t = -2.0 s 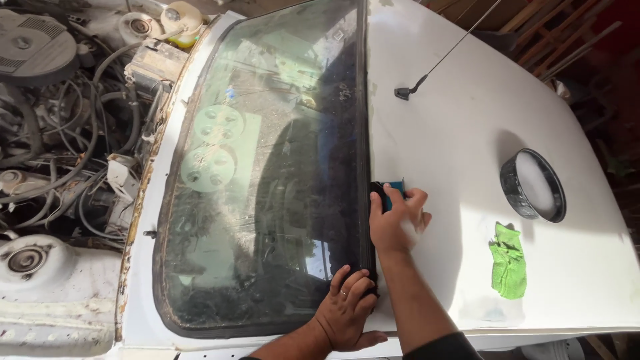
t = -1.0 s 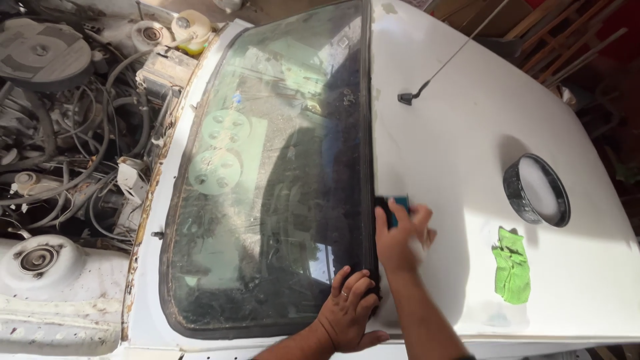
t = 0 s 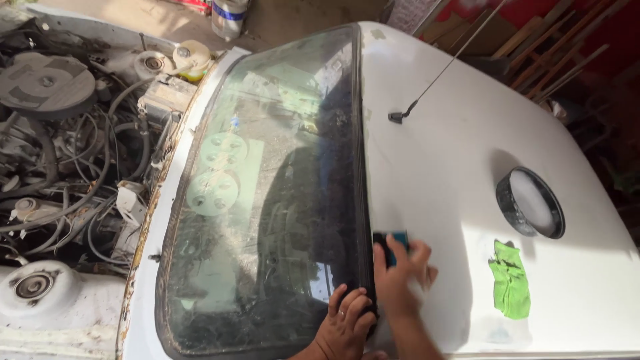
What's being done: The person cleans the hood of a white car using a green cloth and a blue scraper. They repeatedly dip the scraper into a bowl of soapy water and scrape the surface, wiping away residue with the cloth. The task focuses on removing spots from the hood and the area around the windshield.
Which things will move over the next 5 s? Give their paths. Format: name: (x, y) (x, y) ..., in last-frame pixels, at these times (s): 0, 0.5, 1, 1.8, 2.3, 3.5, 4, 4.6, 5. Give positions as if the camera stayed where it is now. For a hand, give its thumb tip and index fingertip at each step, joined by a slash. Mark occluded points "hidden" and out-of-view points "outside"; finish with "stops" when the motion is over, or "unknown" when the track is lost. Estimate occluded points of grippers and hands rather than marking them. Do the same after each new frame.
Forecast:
blue and black sanding block (scraper): (391, 247) (385, 210) (388, 249) (389, 202) (391, 238) (391, 249) (386, 211) (394, 229) (465, 219)
left hand: (386, 342)/(371, 307) (387, 345)/(373, 309) (386, 338)/(370, 304) (387, 341)/(375, 306) (387, 340)/(373, 305) (383, 339)/(371, 300) (384, 346)/(370, 308) (384, 341)/(370, 304) (394, 334)/(376, 288)
right hand: (377, 237)/(391, 228) (378, 216)/(389, 210) (374, 247)/(387, 237) (381, 224)/(394, 218) (374, 239)/(386, 231) (376, 240)/(387, 233) (375, 224)/(387, 219) (376, 228)/(387, 222) (452, 211)/(460, 207)

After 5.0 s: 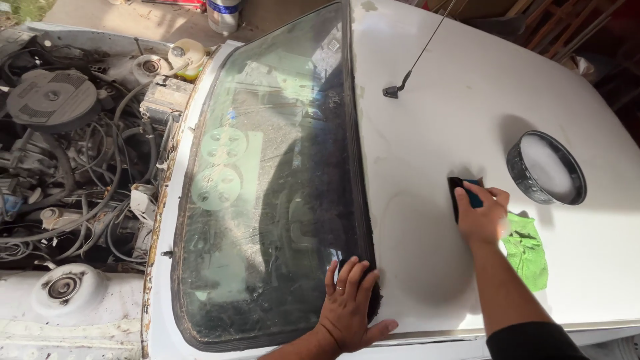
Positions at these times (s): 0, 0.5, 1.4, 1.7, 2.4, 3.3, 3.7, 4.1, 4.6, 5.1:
blue and black sanding block (scraper): (467, 195) (465, 189) (464, 191) (465, 190) (467, 210) (533, 165) (544, 157) (580, 155) (550, 162) (399, 207)
left hand: (394, 319)/(373, 274) (412, 252)/(383, 201) (409, 286)/(381, 241) (407, 241)/(375, 203) (395, 326)/(376, 278) (454, 314)/(447, 267) (452, 313)/(445, 267) (455, 313)/(450, 267) (458, 311)/(449, 265) (411, 340)/(397, 311)
right hand: (452, 188)/(462, 183) (449, 192)/(464, 185) (450, 191)/(464, 185) (451, 192)/(464, 186) (455, 210)/(492, 188) (522, 165)/(549, 161) (536, 171)/(552, 154) (578, 155)/(599, 146) (539, 159)/(569, 144) (384, 209)/(402, 201)

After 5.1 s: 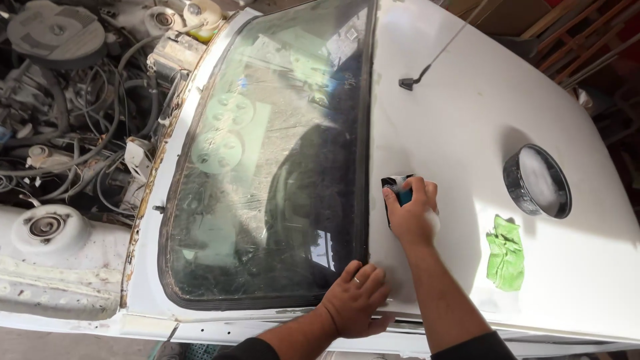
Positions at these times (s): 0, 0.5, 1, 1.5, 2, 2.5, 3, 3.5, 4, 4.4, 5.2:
blue and black sanding block (scraper): (399, 192) (389, 192) (387, 199) (391, 199) (388, 194) (390, 218) (388, 183) (391, 215) (388, 178) (392, 172) (387, 215)
left hand: (392, 315)/(383, 288) (372, 312)/(375, 301) (373, 312)/(377, 302) (376, 314)/(381, 302) (375, 310)/(378, 303) (376, 309)/(380, 301) (377, 311)/(380, 303) (375, 309)/(380, 299) (375, 293)/(382, 290) (376, 293)/(372, 293) (381, 308)/(385, 294)
right hand: (385, 192)/(403, 187) (374, 193)/(384, 191) (372, 199)/(381, 204) (376, 196)/(382, 195) (372, 203)/(378, 202) (375, 207)/(382, 207) (375, 193)/(380, 193) (376, 196)/(382, 195) (377, 189)/(382, 188) (378, 187)/(383, 187) (375, 206)/(380, 205)

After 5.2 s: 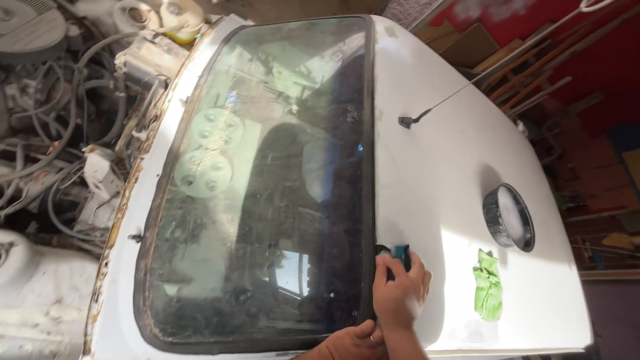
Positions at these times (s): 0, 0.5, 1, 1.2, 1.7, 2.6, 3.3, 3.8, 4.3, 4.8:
blue and black sanding block (scraper): (394, 259) (392, 213) (393, 259) (396, 212) (393, 259) (391, 227) (466, 238) stops
left hand: (382, 349)/(387, 335) outside/(383, 348) (380, 347)/(382, 341) (381, 351)/(382, 343) (382, 347)/(385, 342) (377, 358)/(380, 347) (395, 313)/(381, 270) (405, 288)/(382, 243) (402, 263)/(385, 223) (415, 315)/(384, 270)
right hand: (382, 249)/(386, 249) (382, 230)/(385, 229) (381, 255)/(385, 254) (380, 222)/(383, 222) (378, 253)/(380, 254) (376, 232)/(380, 230) (461, 235)/(465, 238) (451, 236)/(460, 239) stops

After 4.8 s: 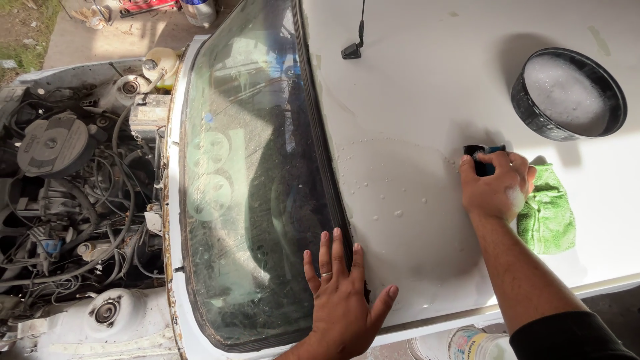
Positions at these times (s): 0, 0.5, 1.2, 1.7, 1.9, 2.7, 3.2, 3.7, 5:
blue and black sanding block (scraper): (484, 160) (482, 161) (465, 162) (348, 168) (333, 139) (348, 166) (338, 141) (346, 159) (332, 128)
left hand: (394, 288)/(351, 245) (373, 214)/(336, 184) (372, 273)/(346, 230) (394, 310)/(339, 262) (381, 308)/(350, 270) (375, 275)/(369, 266) (382, 279)/(375, 272) (381, 281)/(377, 271) (375, 279)/(372, 271)
right hand: (463, 163)/(478, 163) (463, 164)/(479, 164) (451, 168)/(466, 160) (336, 174)/(350, 160) (325, 155)/(336, 148) (332, 157)/(343, 151) (329, 149)/(339, 143) (329, 159)/(342, 153) (326, 145)/(334, 136)

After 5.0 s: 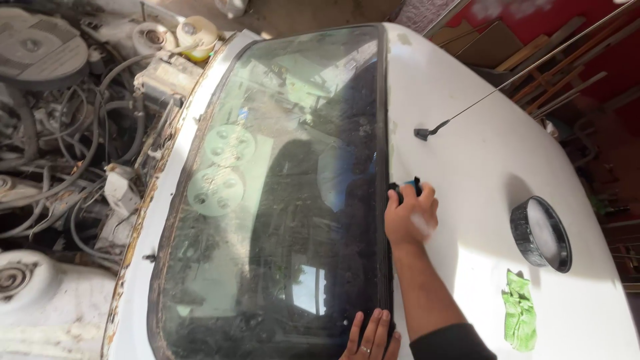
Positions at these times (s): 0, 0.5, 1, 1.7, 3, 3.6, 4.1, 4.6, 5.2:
blue and black sanding block (scraper): (405, 191) (406, 234) (406, 209) (409, 209) (497, 253) (500, 256) (538, 242) (532, 231) (524, 224)
left hand: (395, 337)/(395, 329) (396, 342)/(396, 330) (397, 341)/(395, 330) (396, 334)/(394, 326) (421, 320)/(407, 270) (418, 277)/(395, 231) (429, 319)/(399, 273) stops
right hand: (393, 202)/(403, 197) (393, 225)/(404, 220) (392, 211)/(402, 209) (395, 214)/(406, 210) (485, 254)/(503, 242) (486, 257)/(507, 244) (515, 240)/(541, 234) (517, 238)/(526, 230) (516, 236)/(535, 224)

